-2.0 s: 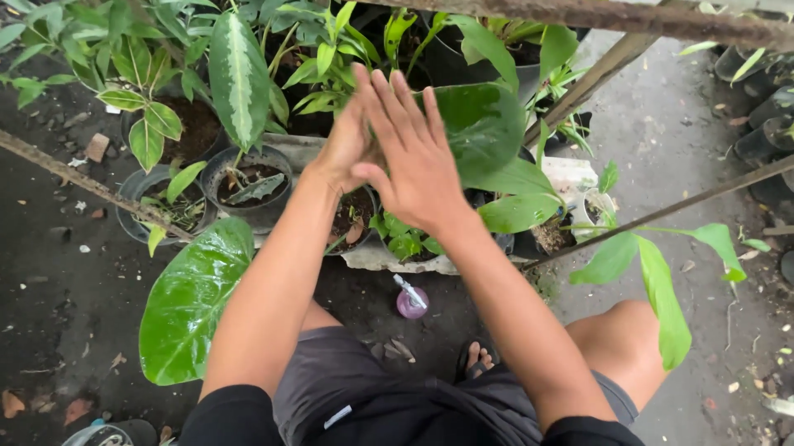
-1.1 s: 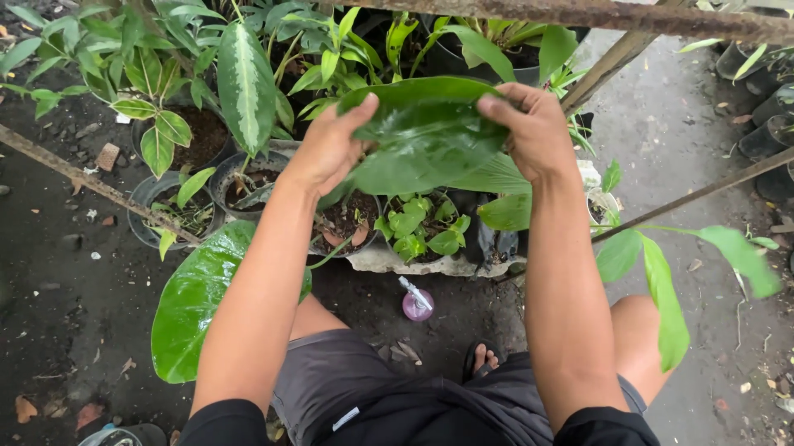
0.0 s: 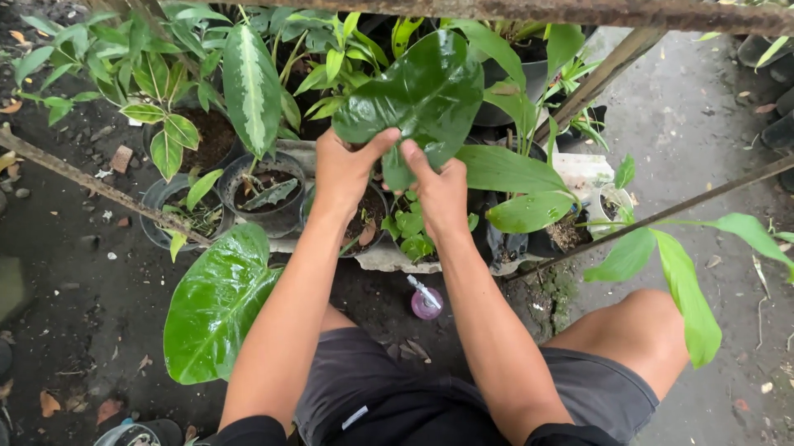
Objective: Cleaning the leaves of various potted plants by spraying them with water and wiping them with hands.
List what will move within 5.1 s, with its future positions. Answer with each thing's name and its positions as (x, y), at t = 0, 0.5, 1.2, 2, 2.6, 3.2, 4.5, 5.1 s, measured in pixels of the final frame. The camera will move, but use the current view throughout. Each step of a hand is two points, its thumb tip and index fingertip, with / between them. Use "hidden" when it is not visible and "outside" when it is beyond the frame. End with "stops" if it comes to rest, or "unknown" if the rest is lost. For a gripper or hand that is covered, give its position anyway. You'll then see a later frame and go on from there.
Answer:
left hand: (397, 133)/(383, 117) (386, 130)/(370, 113) (395, 138)/(381, 132) (403, 148)/(389, 133) (400, 143)/(389, 128) (393, 136)/(375, 120) (381, 114)/(373, 99) (430, 209)/(452, 214)
right hand: (403, 149)/(395, 148) (408, 152)/(391, 172) (447, 78)/(449, 89) (469, 53)/(471, 47) (477, 64)/(481, 48) (390, 158)/(402, 140) (450, 182)/(435, 212) (413, 300)/(418, 288)

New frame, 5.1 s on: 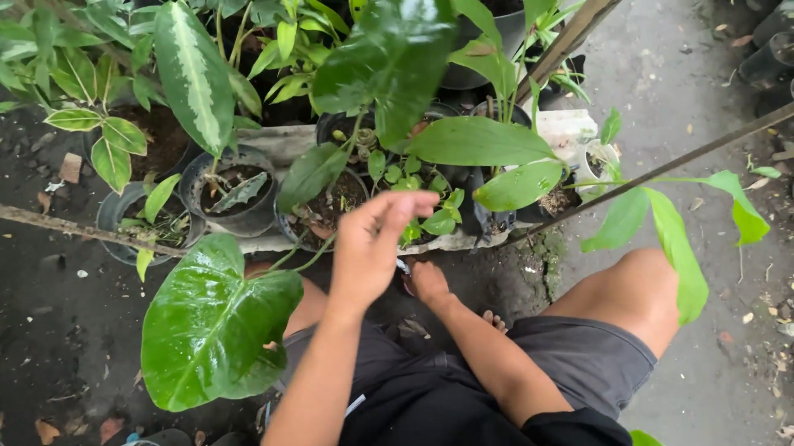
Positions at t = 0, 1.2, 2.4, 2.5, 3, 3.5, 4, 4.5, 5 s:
pink spray bottle with white trigger: (406, 275) (785, 229) outside (791, 233) (755, 225) (777, 210) outside outside outside
long broad green leaf: (478, 141) (478, 141) (570, 169) (584, 169) (507, 145) (527, 113) (561, 153) (599, 175) (599, 141)
left hand: (408, 198)/(433, 199) (530, 145)/(532, 145) (589, 173)/(563, 160) (602, 178)/(579, 159) (517, 173)/(464, 178) (543, 129)/(546, 153) (596, 136)/(495, 153) (636, 148)/(564, 185) (602, 139)/(593, 184)
right hand: (404, 278)/(408, 264) outside (745, 218)/(710, 186) (742, 219)/(711, 191) (714, 214)/(687, 175) (746, 204)/(697, 167) outside/(773, 172) outside outside/(791, 177)

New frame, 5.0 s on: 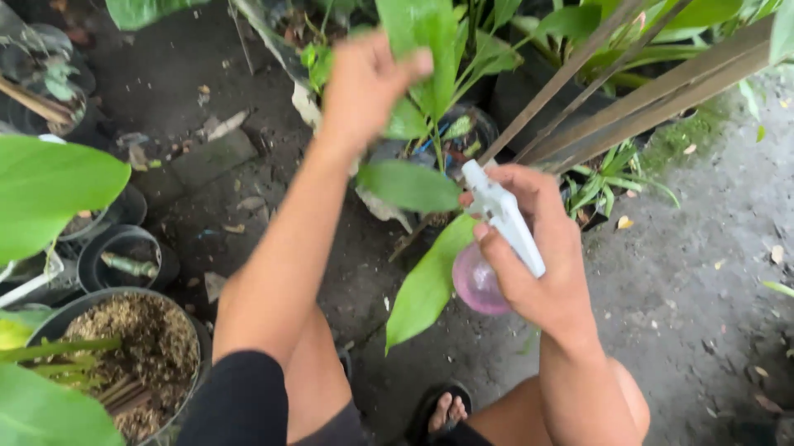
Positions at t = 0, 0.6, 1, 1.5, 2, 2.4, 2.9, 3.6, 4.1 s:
pink spray bottle with white trigger: (493, 254) (477, 246) (480, 236) (489, 229) (482, 231) (483, 230) (473, 228) (468, 235) (476, 229)
long broad green leaf: (422, 43) (406, 79) (369, 94) (311, 71) (384, 60) (346, 52) (378, 48) (356, 32) (397, 57)
left hand: (432, 58)/(392, 84) (401, 45)/(374, 24) (350, 93)/(363, 72) outside (432, 123)/(418, 125) outside (418, 100)/(380, 75) outside (425, 84)/(387, 98)
right hand: (481, 223)/(489, 176) (466, 214)/(475, 165) (469, 207)/(474, 161) (479, 201)/(483, 159) (471, 204)/(475, 160) (471, 207)/(478, 158) (459, 207)/(463, 161) (457, 218)/(471, 169) (468, 209)/(482, 164)

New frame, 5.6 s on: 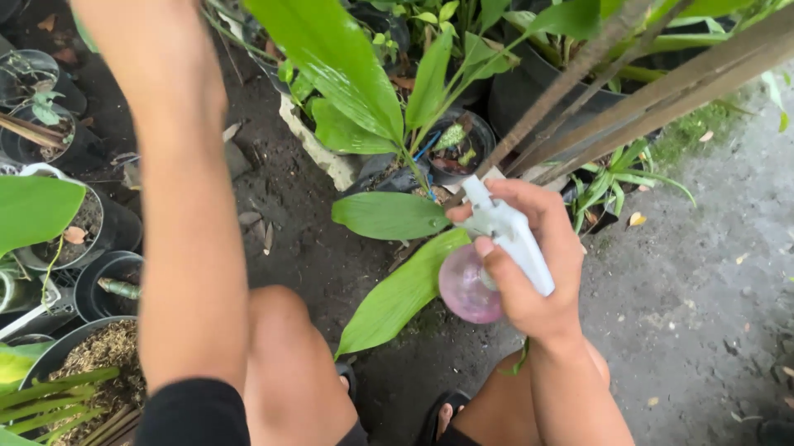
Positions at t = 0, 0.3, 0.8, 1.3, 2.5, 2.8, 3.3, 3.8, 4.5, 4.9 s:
pink spray bottle with white trigger: (489, 261) (523, 260) (558, 275) (518, 293) (478, 323) (454, 393) (484, 345) (495, 362) (502, 360) (496, 385)
long broad green leaf: (333, 59) (335, 104) (335, 104) (335, 104) hidden hidden hidden hidden hidden hidden
narrow lime green leaf: (397, 297) (421, 298) (440, 304) (388, 326) (355, 304) (363, 316) (351, 316) (381, 365) (391, 377) (391, 377)
oval green ribbed leaf: (390, 216) (390, 216) (390, 216) (390, 216) (390, 216) (390, 216) (390, 216) (390, 216) (372, 213) (384, 243)
left hand: (250, 6)/(259, 55) (444, 286)/(440, 231) (462, 320)/(441, 255) (371, 349)/(379, 361) (344, 293)/(335, 266) (334, 295)/(354, 280) (321, 291)/(332, 273) (279, 318)/(358, 313) (386, 220)/(413, 206) (314, 205)/(334, 190)
right hand: (483, 241)/(492, 192) (534, 226)/(534, 166) (549, 258)/(533, 210) (511, 273)/(513, 222) (454, 307)/(452, 292) (440, 347)/(426, 327) (466, 330)/(459, 284) (488, 352)/(479, 298) (487, 345)/(470, 312) (485, 379)/(457, 340)

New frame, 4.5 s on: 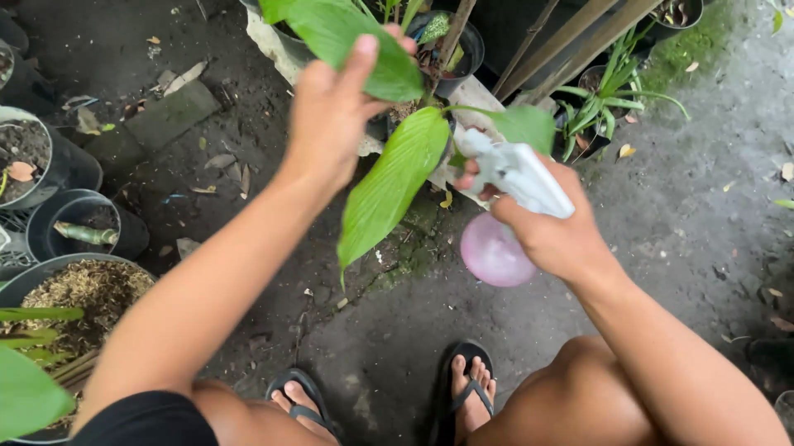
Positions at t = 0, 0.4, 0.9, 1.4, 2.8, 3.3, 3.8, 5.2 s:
pink spray bottle with white trigger: (509, 218) (501, 237) (519, 230) (524, 233) (586, 246) (507, 243) (500, 251) hidden
oval green ribbed leaf: (357, 47) (376, 64) (382, 96) (375, 90) stops
pointed dark green ribbed leaf: (525, 128) (525, 128) (525, 128) (525, 128) (504, 226) (486, 178) (496, 208) (482, 256)
left hand: (374, 40)/(404, 43) outside (359, 59)/(361, 42) (450, 224)/(469, 137) (518, 195)/(518, 153) (501, 198)/(496, 200) (511, 195)/(522, 171) (429, 133)/(503, 141)
right hand: (492, 205)/(471, 170) (492, 233)/(460, 191) (515, 224)/(488, 194) (520, 227)/(486, 195) (569, 234)/(574, 225) (508, 255)/(510, 240) (507, 266)/(514, 251) (455, 249)/(449, 145)

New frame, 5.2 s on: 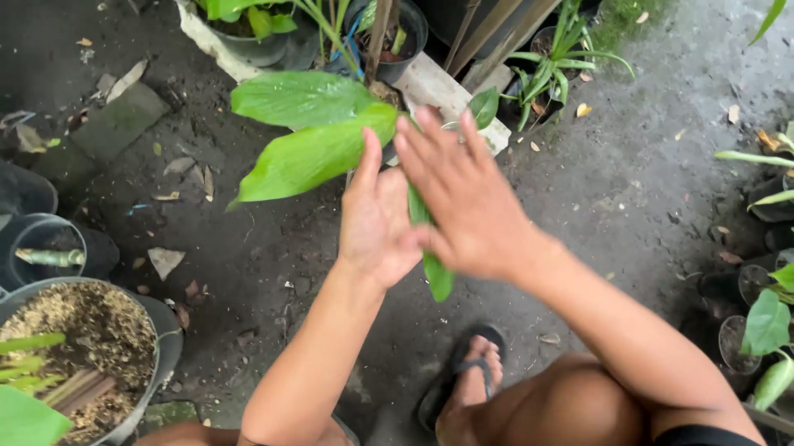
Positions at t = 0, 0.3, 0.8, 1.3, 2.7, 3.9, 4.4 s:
pointed dark green ribbed leaf: (429, 242) (422, 204) (446, 237) (473, 195) (440, 179) (441, 176) (447, 180)
left hand: (368, 131)/(446, 126) (346, 126)/(440, 122) (350, 133)/(461, 120) (475, 154)/(469, 102) (459, 172)/(468, 183) (459, 172)/(470, 179) (469, 171)/(477, 177)
right hand: (404, 239)/(393, 137) (475, 282)/(438, 265) (438, 288)/(417, 174) (494, 197)/(529, 147) (436, 219)/(428, 217) (436, 239)/(425, 213) (435, 224)/(434, 232)

